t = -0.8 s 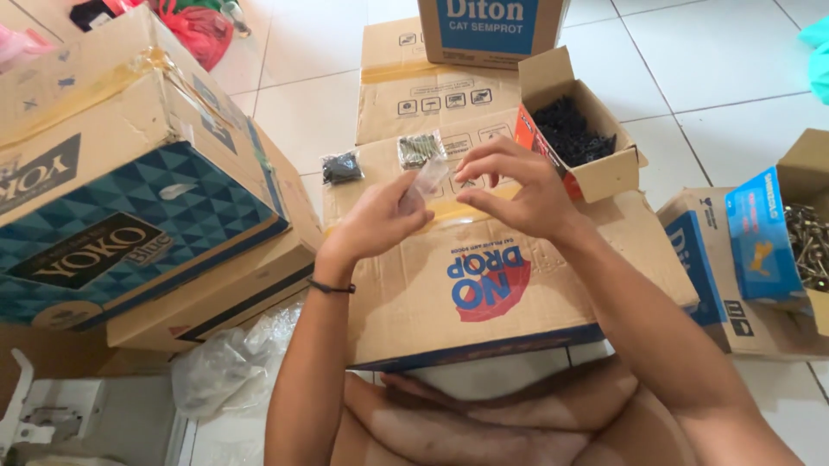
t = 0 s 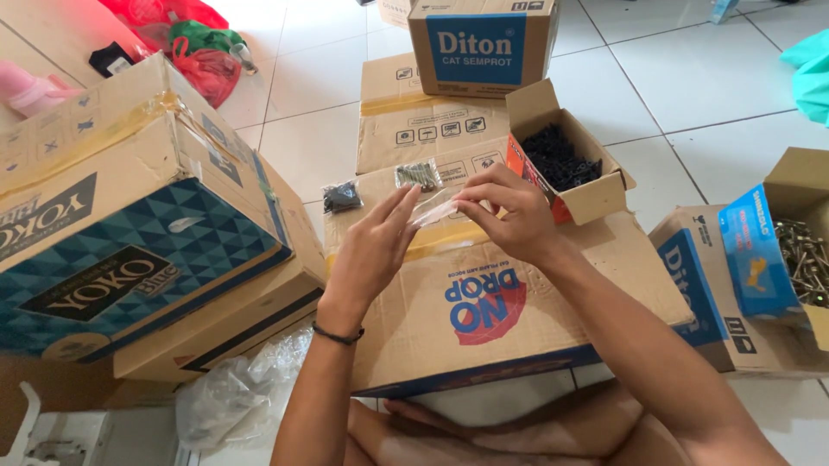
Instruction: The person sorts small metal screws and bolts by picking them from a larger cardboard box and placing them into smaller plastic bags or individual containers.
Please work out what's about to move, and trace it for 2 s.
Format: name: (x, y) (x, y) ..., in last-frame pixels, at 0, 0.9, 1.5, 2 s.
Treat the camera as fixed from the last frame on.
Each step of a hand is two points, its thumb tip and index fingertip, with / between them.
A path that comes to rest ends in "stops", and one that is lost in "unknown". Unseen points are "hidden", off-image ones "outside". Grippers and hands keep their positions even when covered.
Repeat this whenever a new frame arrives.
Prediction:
small empty clear plastic bag: (434, 208) (440, 211) (441, 242) (443, 243)
left hand: (418, 226)/(425, 193) (421, 229)/(423, 203) (446, 248)/(447, 220) (437, 244)/(432, 227)
right hand: (455, 203)/(454, 200) (457, 202)/(457, 201) (457, 234)/(458, 237) (447, 254)/(438, 238)

